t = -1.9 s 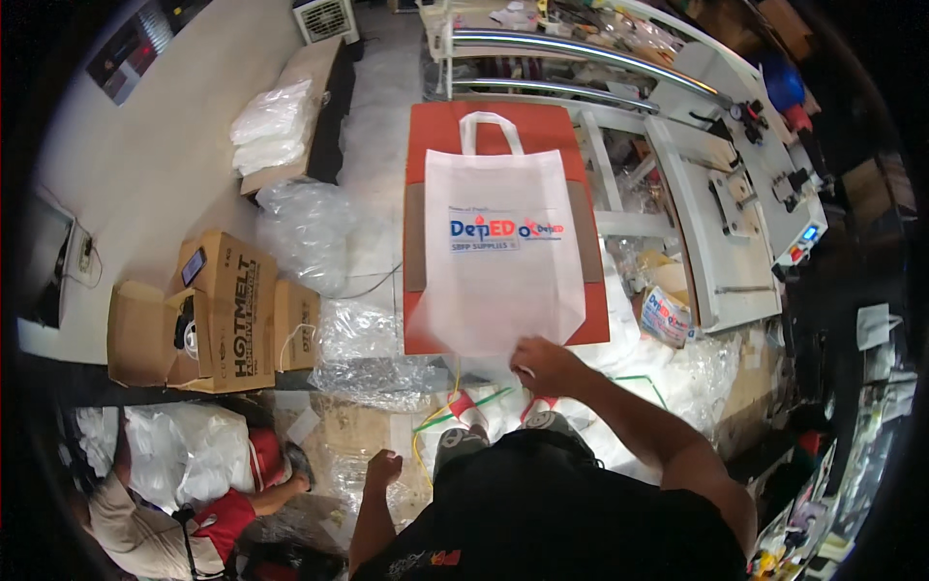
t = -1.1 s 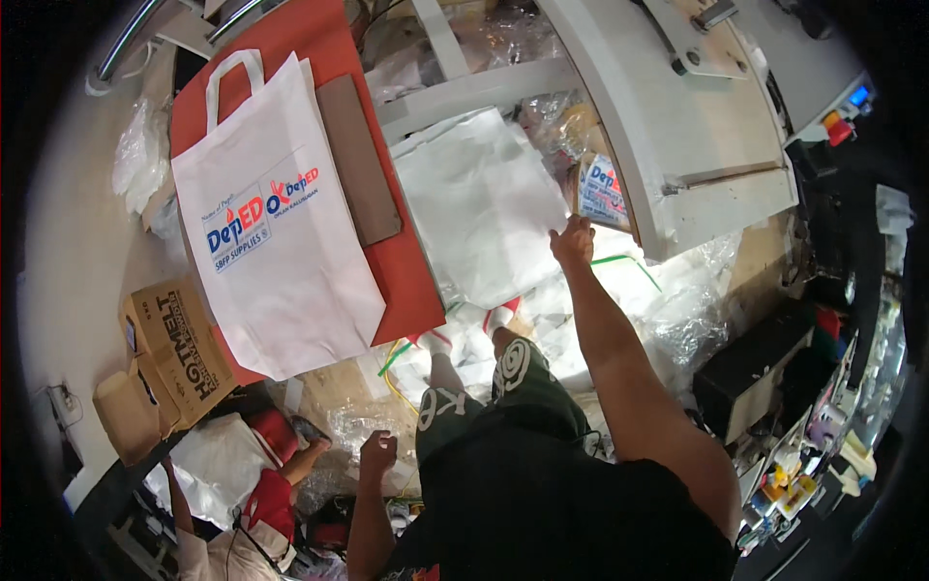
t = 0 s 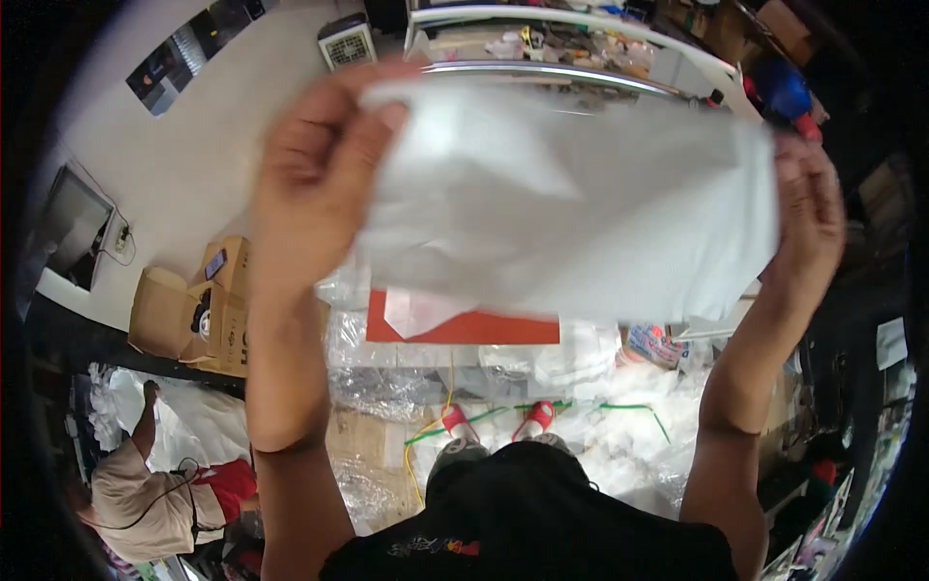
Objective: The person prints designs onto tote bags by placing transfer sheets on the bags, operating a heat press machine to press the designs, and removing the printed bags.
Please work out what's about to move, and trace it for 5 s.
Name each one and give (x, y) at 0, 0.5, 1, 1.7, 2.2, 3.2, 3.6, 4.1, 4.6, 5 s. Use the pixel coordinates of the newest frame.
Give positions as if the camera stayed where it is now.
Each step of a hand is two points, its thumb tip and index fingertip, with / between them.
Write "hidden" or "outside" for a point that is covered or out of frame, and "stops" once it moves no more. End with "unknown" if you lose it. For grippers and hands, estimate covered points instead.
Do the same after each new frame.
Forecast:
white tote bag: (566, 203) (470, 248) stops
clear logo transfer sheet: hidden hidden hidden (649, 336) (662, 343) (662, 342) (664, 340) (676, 332) (614, 346) (483, 243)
left hand: (396, 111)/(409, 73) (411, 290)/(411, 269) (406, 300)/(404, 277) (390, 463)/(390, 457) (453, 465)/(449, 463) (464, 463)/(459, 462) (474, 460)/(469, 455) (484, 453)/(478, 451) (601, 368)/(598, 362) (433, 233)/(430, 231)
right hand: (784, 160)/(782, 136) (535, 273)/(531, 261) (530, 289)/(533, 273) (643, 350)/(651, 339) (650, 329)/(661, 315) (656, 340)/(660, 342) (658, 344)/(656, 346) (671, 338)/(676, 342) (588, 396)/(601, 381) (588, 398)/(599, 388)

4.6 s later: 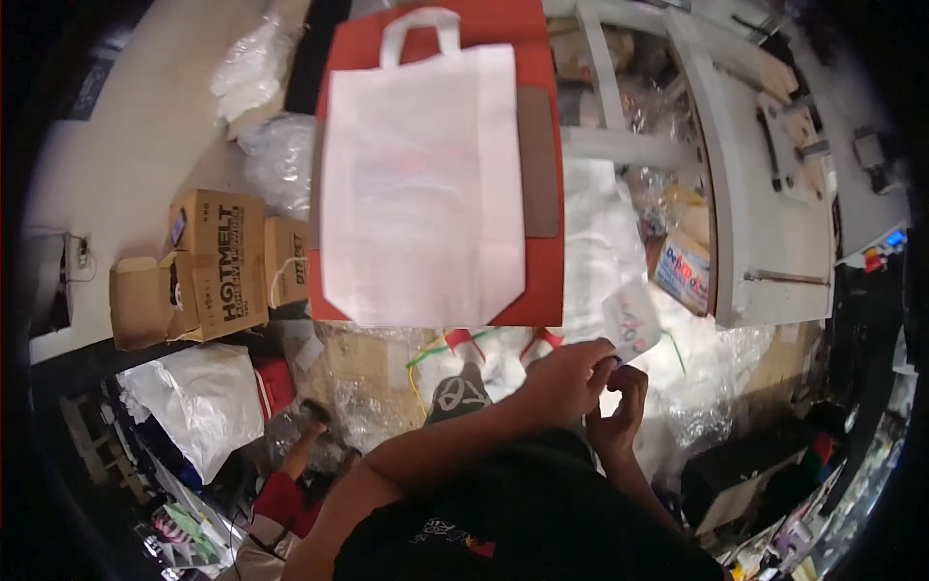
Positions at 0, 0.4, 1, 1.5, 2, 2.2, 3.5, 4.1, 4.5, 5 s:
white heat press head with control panel: (784, 167) (784, 167) (784, 167) (784, 167) (745, 122) (725, 102) (344, 195) (409, 137) (439, 66) (469, 128)
clear logo transfer sheet: (631, 322) (437, 176) (432, 156) (428, 154) (428, 154) (428, 154) hidden hidden hidden hidden
clear logo transfer sheet: hidden hidden hidden hidden hidden hidden (780, 187) (780, 187) (759, 182) (761, 212)
left hand: (609, 365)/(606, 351) (364, 170)/(363, 165) (363, 158)/(361, 156) (281, 286)/(285, 286) (378, 411)/(377, 411) (393, 419)/(391, 419) (462, 465)/(462, 464) (422, 322)/(382, 318) (359, 253)/(335, 250) (551, 399)/(541, 390)
right hand: (589, 389)/(608, 376) (593, 373)/(607, 365) (602, 435)/(614, 436) (813, 291)/(839, 290) (817, 243)/(823, 245) (775, 204)/(782, 202) (511, 337)/(497, 287) (798, 279)/(805, 269) (799, 189)/(802, 178) (770, 274)/(770, 267)

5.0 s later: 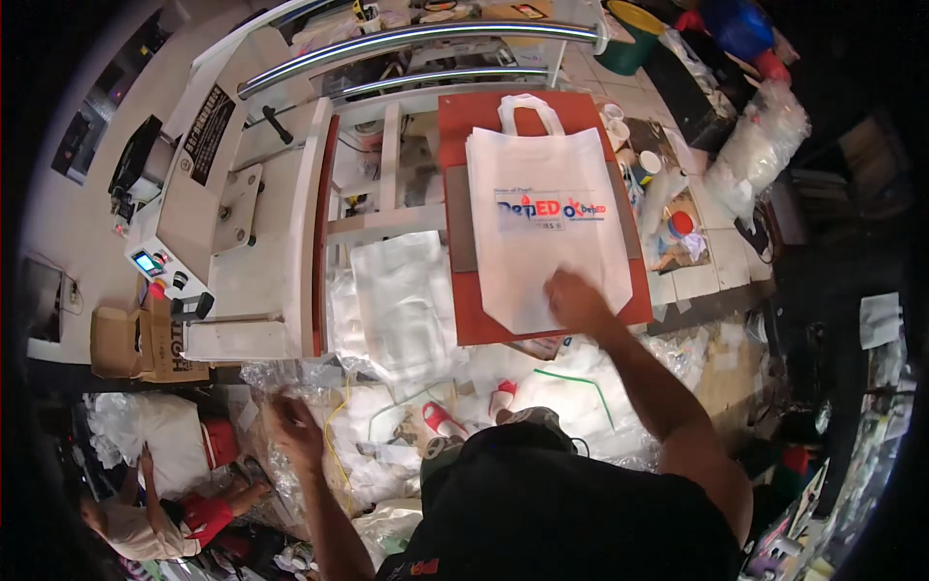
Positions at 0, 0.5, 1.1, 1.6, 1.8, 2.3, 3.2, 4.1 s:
clear logo transfer sheet: (534, 240) (471, 371) hidden hidden hidden hidden hidden hidden
white tote bag: (402, 305) (402, 305) (421, 304) (427, 362) (441, 396) (628, 158) (553, 232) (551, 226)
left hand: (300, 398)/(288, 388) (398, 484)/(394, 478) (385, 520)/(381, 516) (380, 416)/(393, 413) (394, 408)/(382, 384) (194, 296)/(155, 225) (486, 280)/(479, 255) (453, 484)/(447, 483)
right hand: (559, 297)/(558, 291) (473, 390)/(486, 386) (467, 325)/(480, 319) (492, 394)/(486, 385) (516, 418)/(513, 398) (876, 297)/(889, 270) (623, 265)/(624, 254) (547, 330)/(551, 323)

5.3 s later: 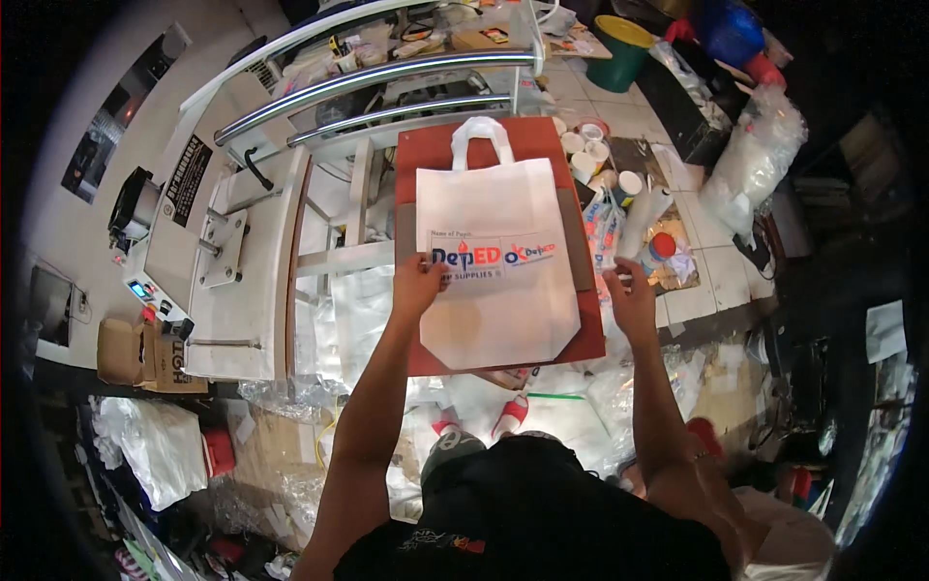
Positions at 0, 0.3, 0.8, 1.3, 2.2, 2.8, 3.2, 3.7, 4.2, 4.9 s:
white heat press head with control panel: (215, 250) (215, 250) (215, 250) (215, 250) (212, 257) (213, 253) (212, 250) (235, 247) (333, 231) (402, 215)
left hand: (441, 266)/(438, 263) (448, 251)/(441, 248) (345, 307)/(340, 303) (196, 330)/(181, 323) (198, 320)/(192, 330) (198, 319)/(194, 330) (198, 317)/(194, 327) (236, 322)/(228, 325) (296, 432)/(288, 423) (262, 432)/(262, 429)
right hand: (604, 277)/(614, 263) (618, 349)/(627, 343) (631, 432)/(639, 430) (603, 413)/(605, 417) (556, 479)/(554, 486) (555, 487)/(552, 493) (547, 496)/(549, 500) (520, 421)/(527, 410) (319, 351)/(329, 322) (406, 342)/(422, 326)

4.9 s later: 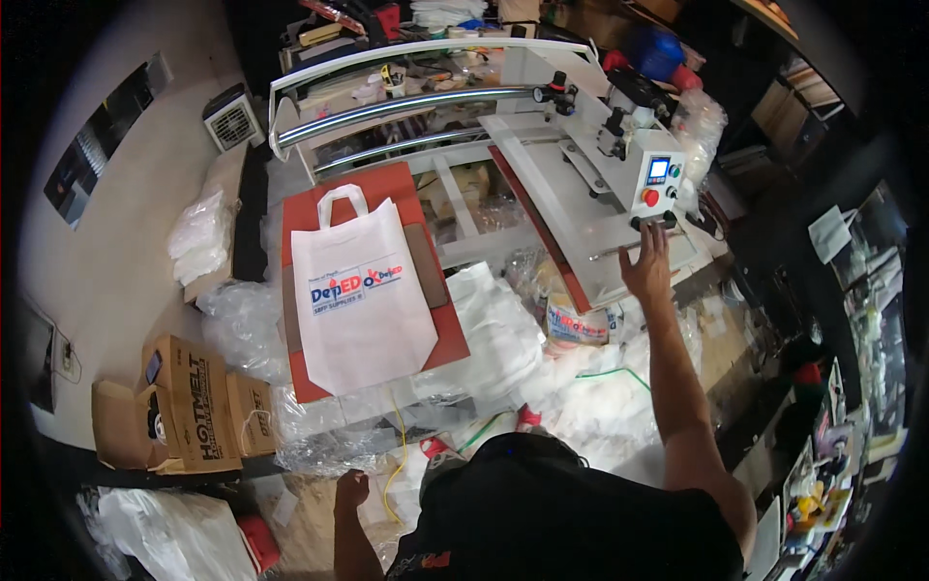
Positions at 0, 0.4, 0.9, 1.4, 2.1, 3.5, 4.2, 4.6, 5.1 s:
clear logo transfer sheet: (357, 286) (357, 286) (347, 285) (541, 405) hidden hidden hidden hidden hidden
white tote bag: (486, 327) (486, 327) (486, 327) (486, 327) (477, 330) (510, 357) (315, 164) (357, 298) (355, 298)
left hand: (367, 475)/(364, 473) (372, 497)/(368, 496) (382, 537)/(380, 537) (389, 507)/(388, 508) (438, 499)/(433, 498) (483, 406)/(463, 385) (258, 298)/(251, 269) (313, 347)/(306, 328) (334, 328)/(328, 306)
right hand: (623, 251)/(640, 231) (442, 283)/(447, 267) (395, 273)/(395, 265) (565, 425)/(572, 427) (523, 347)/(534, 341) (569, 379)/(569, 365) (424, 236)/(417, 217) (417, 299)/(412, 288) (400, 284)/(398, 268)

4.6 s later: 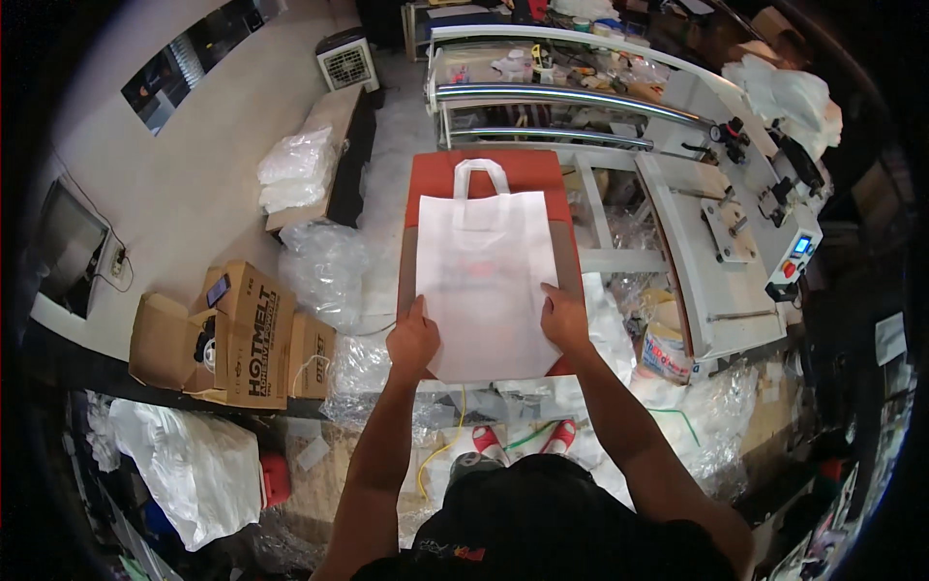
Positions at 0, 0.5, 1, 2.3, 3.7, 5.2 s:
clear logo transfer sheet: hidden hidden hidden (656, 331) (579, 279) (247, 430)
left hand: (424, 321)/(420, 299) (455, 308)/(454, 284) (473, 305)/(470, 273) (469, 295)/(449, 266) (521, 326)/(517, 309) outside
right hand: (549, 301)/(545, 287) (536, 281)/(538, 264) (468, 200)/(491, 175) (655, 356)/(660, 352) (585, 301)/(580, 291) (770, 279)/(775, 268)

